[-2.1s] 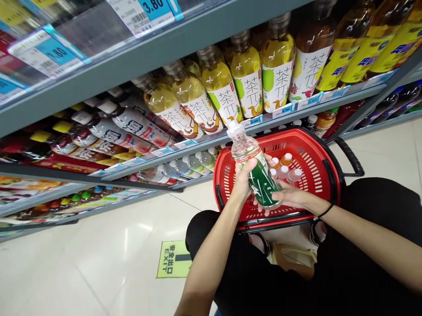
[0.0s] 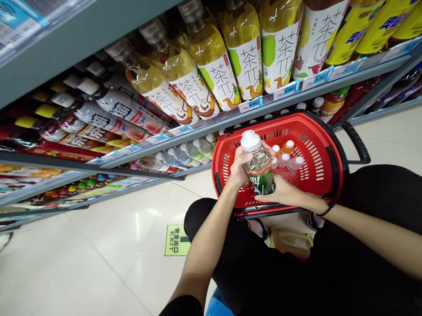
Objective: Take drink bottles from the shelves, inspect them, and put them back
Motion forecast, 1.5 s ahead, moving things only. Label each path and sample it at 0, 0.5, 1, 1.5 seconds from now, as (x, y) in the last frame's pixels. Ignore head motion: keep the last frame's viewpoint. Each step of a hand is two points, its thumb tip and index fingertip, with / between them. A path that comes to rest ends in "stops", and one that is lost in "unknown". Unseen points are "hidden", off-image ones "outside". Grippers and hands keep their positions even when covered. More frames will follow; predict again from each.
clear bottle with green label and white cap: (258, 164) (258, 163) (245, 155) (246, 154)
left hand: (254, 155)/(264, 143) (255, 152)/(262, 142) (220, 131)/(222, 131) (216, 129)/(219, 132)
right hand: (255, 198)/(258, 186) (255, 199)/(258, 189) (273, 158)/(261, 175) (269, 181)/(270, 146)

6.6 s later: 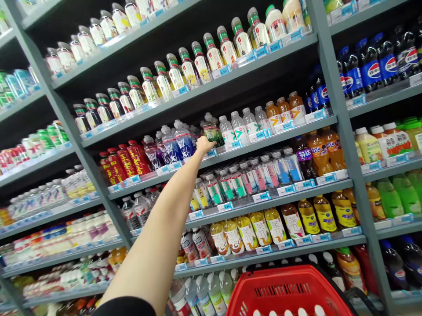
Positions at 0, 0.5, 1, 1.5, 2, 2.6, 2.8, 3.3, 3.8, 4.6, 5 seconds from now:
clear bottle with green label and white cap: (212, 133) (233, 194) (268, 295) (267, 291) (269, 306) (268, 296) (270, 301) (271, 300) (273, 310) stops

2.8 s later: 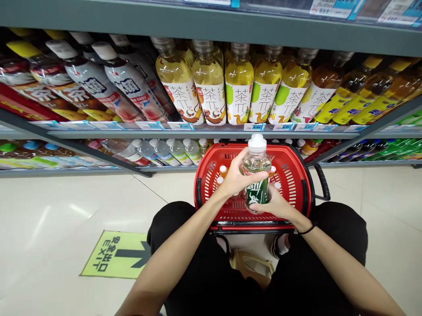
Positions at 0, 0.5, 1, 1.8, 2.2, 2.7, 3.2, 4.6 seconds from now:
left hand: (270, 177)/(263, 155) (270, 172)/(256, 160) (272, 184)/(263, 167) (272, 185)/(262, 170) (272, 185)/(261, 172) (273, 184)/(262, 174) (273, 191)/(263, 173) (271, 195)/(263, 173)
right hand: (248, 207)/(248, 189) (242, 202)/(245, 181) (244, 215)/(239, 188) (246, 217)/(239, 191) (245, 217)/(240, 188) (246, 217)/(240, 195) (247, 217)/(240, 197) (250, 216)/(247, 203)

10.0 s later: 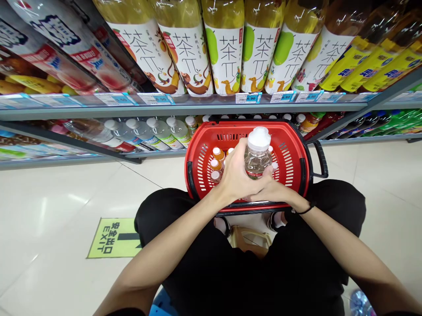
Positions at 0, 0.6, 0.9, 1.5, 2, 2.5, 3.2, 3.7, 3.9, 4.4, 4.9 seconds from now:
left hand: (270, 170)/(259, 151) (268, 167)/(258, 151) (268, 166)/(258, 152) (271, 168)/(257, 154) (270, 169)/(258, 154) (269, 167)/(259, 152) (270, 168)/(258, 152) (270, 168)/(258, 152) (271, 168)/(257, 153) (270, 167)/(258, 152) (257, 153)/(251, 152)
right hand: (245, 198)/(241, 188) (245, 198)/(239, 183) (244, 199)/(238, 182) (245, 200)/(237, 176) (245, 201)/(238, 185) (246, 201)/(237, 180) (246, 202)/(237, 175) unknown

